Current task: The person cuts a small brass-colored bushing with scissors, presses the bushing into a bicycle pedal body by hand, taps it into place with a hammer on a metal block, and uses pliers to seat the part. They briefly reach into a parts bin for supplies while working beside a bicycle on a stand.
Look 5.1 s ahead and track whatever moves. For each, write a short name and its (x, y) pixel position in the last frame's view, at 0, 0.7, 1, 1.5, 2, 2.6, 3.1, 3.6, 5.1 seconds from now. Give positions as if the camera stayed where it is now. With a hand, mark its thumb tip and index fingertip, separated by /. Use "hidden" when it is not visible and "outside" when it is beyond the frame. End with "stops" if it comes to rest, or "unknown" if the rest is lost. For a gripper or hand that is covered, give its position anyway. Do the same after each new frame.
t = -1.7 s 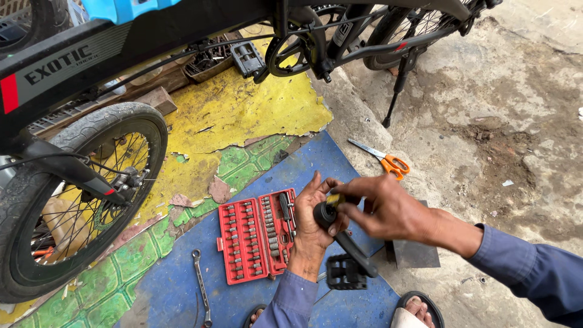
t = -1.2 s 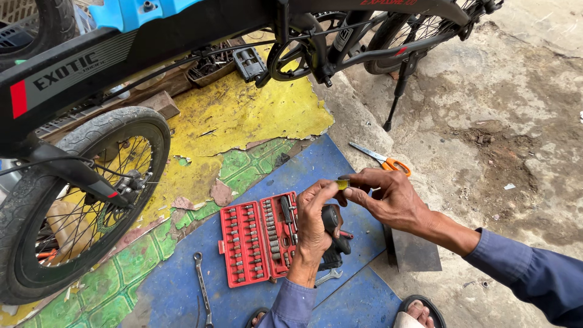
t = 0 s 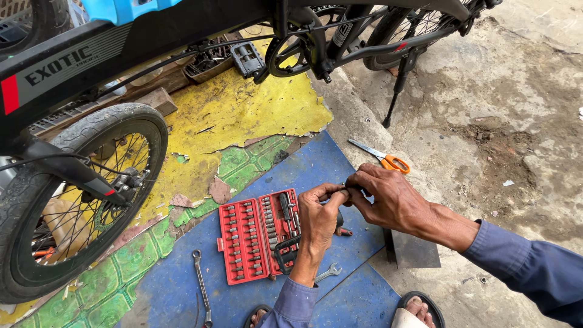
black crank arm with pedal: (305, 239) (302, 242) (301, 242) (306, 239) (302, 240) (304, 239) (308, 241) (310, 240) (322, 237)
left hand: (345, 191)/(350, 188) (341, 192)/(347, 192) (338, 192)/(345, 190) (337, 189)/(343, 184) (337, 188)/(341, 184) (336, 184)/(339, 177) (336, 186)/(339, 178) (334, 186)/(338, 177) (336, 186)/(340, 181)
right hand: (350, 196)/(351, 188) (356, 200)/(348, 193) (357, 199)/(345, 191) (357, 192)/(347, 175) (349, 189)/(349, 185) (347, 196)/(345, 189) (350, 192)/(349, 185) (348, 198)/(343, 173) (347, 189)/(342, 186)

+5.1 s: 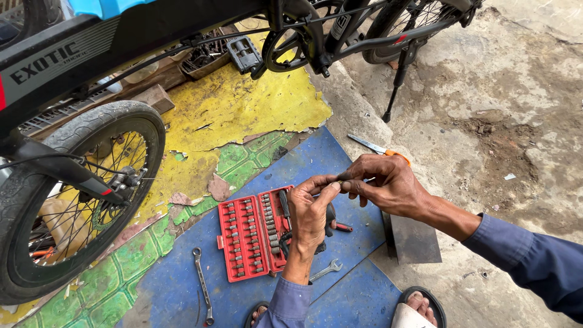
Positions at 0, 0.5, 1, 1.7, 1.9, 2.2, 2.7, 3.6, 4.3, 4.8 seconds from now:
black crank arm with pedal: (321, 235) (317, 235) (329, 226) (346, 242) (347, 245) (350, 245) (351, 248) (348, 246) (355, 250) (356, 250)
small brass-colored bushing: (339, 183) (337, 183) (341, 180) (322, 211) (324, 213) (325, 213) (326, 214) (326, 215) (329, 216) (334, 215)
left hand: (335, 182)/(338, 178) (330, 183)/(334, 180) (311, 173)/(321, 177) (295, 171)/(323, 173) (298, 171)/(325, 175) (302, 171)/(327, 175) (308, 172)/(331, 180) (310, 171)/(331, 180) (318, 176)/(337, 188) (327, 174)/(346, 190)
right hand: (346, 186)/(341, 182) (341, 187)/(336, 180) (351, 182)/(344, 179) (339, 224)/(327, 210) (344, 227)/(327, 215) (344, 228)/(329, 215) (356, 234)/(327, 218) (342, 227)/(328, 208) (339, 226)/(326, 215) (345, 222)/(334, 212)

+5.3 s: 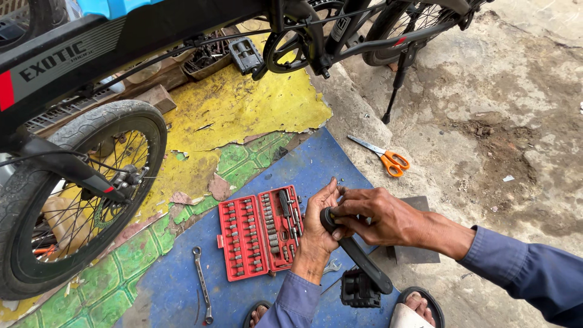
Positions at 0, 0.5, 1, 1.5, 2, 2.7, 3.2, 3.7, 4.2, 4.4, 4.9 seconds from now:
black crank arm with pedal: (357, 255) (354, 258) (357, 259) (359, 258) (352, 230) (356, 221) (378, 189) (309, 230) outside hidden hidden
small brass-colored bushing: (334, 217) (335, 220) hidden hidden hidden hidden (382, 132) hidden hidden hidden hidden
left hand: (329, 177)/(346, 190) (331, 176)/(358, 194) (331, 175)/(357, 195) (332, 181)/(358, 196) (309, 155)/(321, 168) (309, 143)/(323, 154) (306, 89)/(323, 111) (297, 76)/(327, 93) outside/(8, 264) unknown
right hand: (343, 225)/(334, 217) (348, 232)/(333, 214) (345, 237)/(332, 216) (346, 221)/(344, 217) (334, 192)/(329, 180) (346, 185)/(338, 169) (394, 162)/(384, 101) (349, 132)/(320, 119) outside unknown

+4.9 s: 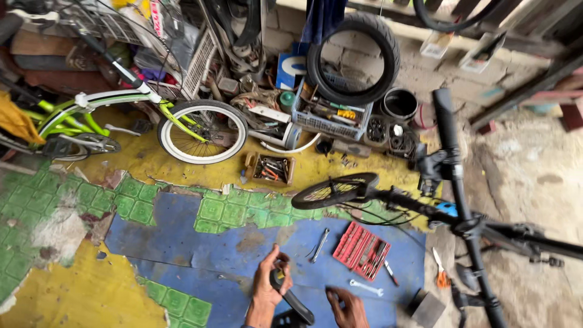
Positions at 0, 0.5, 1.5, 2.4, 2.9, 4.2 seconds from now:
black crank arm with pedal: (291, 300) (224, 233) (254, 141) hidden hidden hidden
small brass-colored bushing: (281, 274) (220, 213) hidden hidden hidden hidden
left hand: (275, 241)/(288, 256) (218, 181)/(229, 195) (256, 118)/(262, 128) unknown
right hand: (318, 280)/(319, 271) (249, 194)/(253, 191) (306, 98)/(308, 102) (314, 98)/(318, 96) (307, 109)/(315, 93) (297, 101)/(304, 101)

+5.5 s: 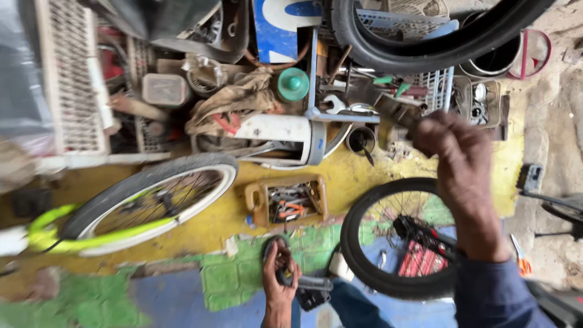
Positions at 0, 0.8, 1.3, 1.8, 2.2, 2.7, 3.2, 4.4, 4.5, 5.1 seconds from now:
black crank arm with pedal: (305, 284) outside outside outside outside outside outside outside outside outside
claw hammer: (421, 125) outside outside outside outside outside outside stops
left hand: (271, 230)/(288, 236) outside outside outside outside outside outside outside outside outside
right hand: (428, 128)/(421, 145) outside outside outside outside outside outside outside outside outside

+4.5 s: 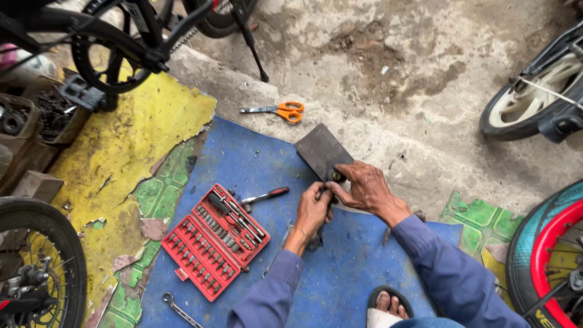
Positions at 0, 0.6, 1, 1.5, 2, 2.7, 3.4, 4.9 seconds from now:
claw hammer: (417, 255) (417, 255) (417, 255) (417, 255) (417, 255) (414, 243) (361, 189) (357, 192)
left hand: (334, 184)/(337, 186) (334, 184)/(333, 190) (332, 186)/(332, 193) (330, 186)/(333, 192) (326, 175)/(332, 189) (326, 184)/(329, 193) stops
right hand: (326, 183)/(332, 161) (330, 175)/(327, 162) (327, 176)/(323, 167) (326, 175)/(324, 167) (337, 177)/(335, 154) (405, 235)/(408, 229) (361, 195)/(364, 190) (360, 199)/(364, 199)

